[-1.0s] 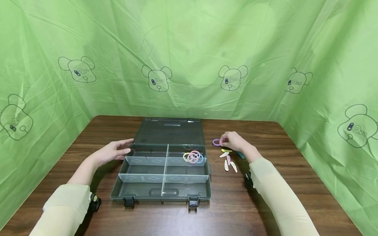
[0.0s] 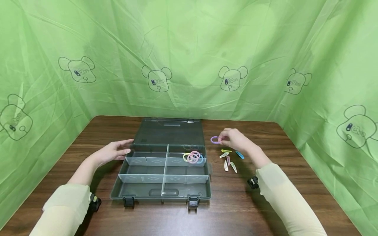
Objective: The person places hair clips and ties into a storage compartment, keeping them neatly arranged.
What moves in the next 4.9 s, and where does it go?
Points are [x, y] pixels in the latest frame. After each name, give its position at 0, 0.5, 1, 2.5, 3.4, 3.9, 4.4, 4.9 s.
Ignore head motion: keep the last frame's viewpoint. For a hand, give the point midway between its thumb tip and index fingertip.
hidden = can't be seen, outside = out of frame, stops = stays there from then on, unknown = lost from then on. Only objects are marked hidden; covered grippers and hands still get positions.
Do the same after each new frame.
purple hair tie: [216, 140] [213, 140] [206, 140] [187, 150] [185, 160] stops
right hand: [220, 144] [216, 143] [209, 144] [191, 153] [203, 149] [217, 147] [230, 148] [237, 153]

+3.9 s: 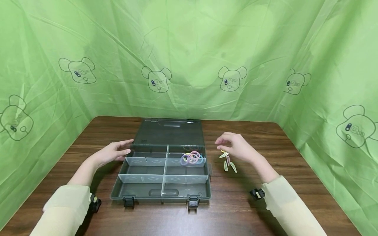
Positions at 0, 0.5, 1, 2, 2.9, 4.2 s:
blue hair clip: [240, 156] [240, 156] [240, 156] [239, 155] [239, 153] [231, 155]
right hand: [216, 147] [229, 148] [236, 153] [238, 156] [239, 154] [233, 157]

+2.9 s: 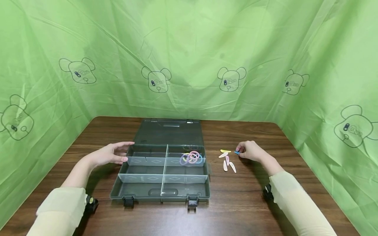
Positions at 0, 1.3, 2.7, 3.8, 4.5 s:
blue hair clip: [238, 153] [231, 154] [205, 158] [195, 169] [195, 170]
right hand: [238, 154] [232, 157] [204, 160] [195, 165] [209, 160]

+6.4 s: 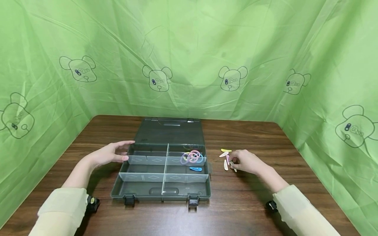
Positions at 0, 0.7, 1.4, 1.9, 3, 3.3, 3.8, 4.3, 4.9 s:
white hair clip: [234, 167] [233, 164] [233, 162] [230, 157] [204, 155] [199, 158] [195, 167] [195, 173] [195, 173]
right hand: [231, 166] [233, 166] [234, 164] [232, 159] [205, 157] [199, 160] [195, 165] [203, 164] [216, 161]

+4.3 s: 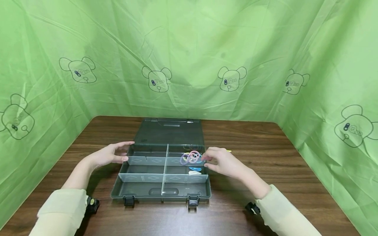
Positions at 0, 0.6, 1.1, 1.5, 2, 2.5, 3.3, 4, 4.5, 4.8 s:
cream hair clip: [225, 166] [225, 166] [225, 166] [225, 166] [225, 166] [226, 166] [226, 164] [226, 164] [225, 162] [223, 159]
right hand: [203, 165] [216, 161] [226, 161] [230, 162] [226, 163] [225, 164] [227, 165] [228, 165] [228, 163] [226, 161]

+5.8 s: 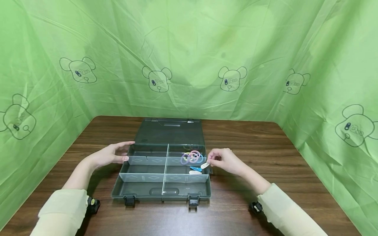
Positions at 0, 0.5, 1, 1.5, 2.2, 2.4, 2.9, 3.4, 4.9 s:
pink hair clip: [231, 165] [231, 165] [231, 165] [231, 165] [231, 165] [231, 165] [231, 165] [230, 163] [221, 162]
right hand: [207, 164] [206, 165] [216, 163] [225, 161] [231, 164] [232, 165] [231, 165] [230, 167] [220, 164]

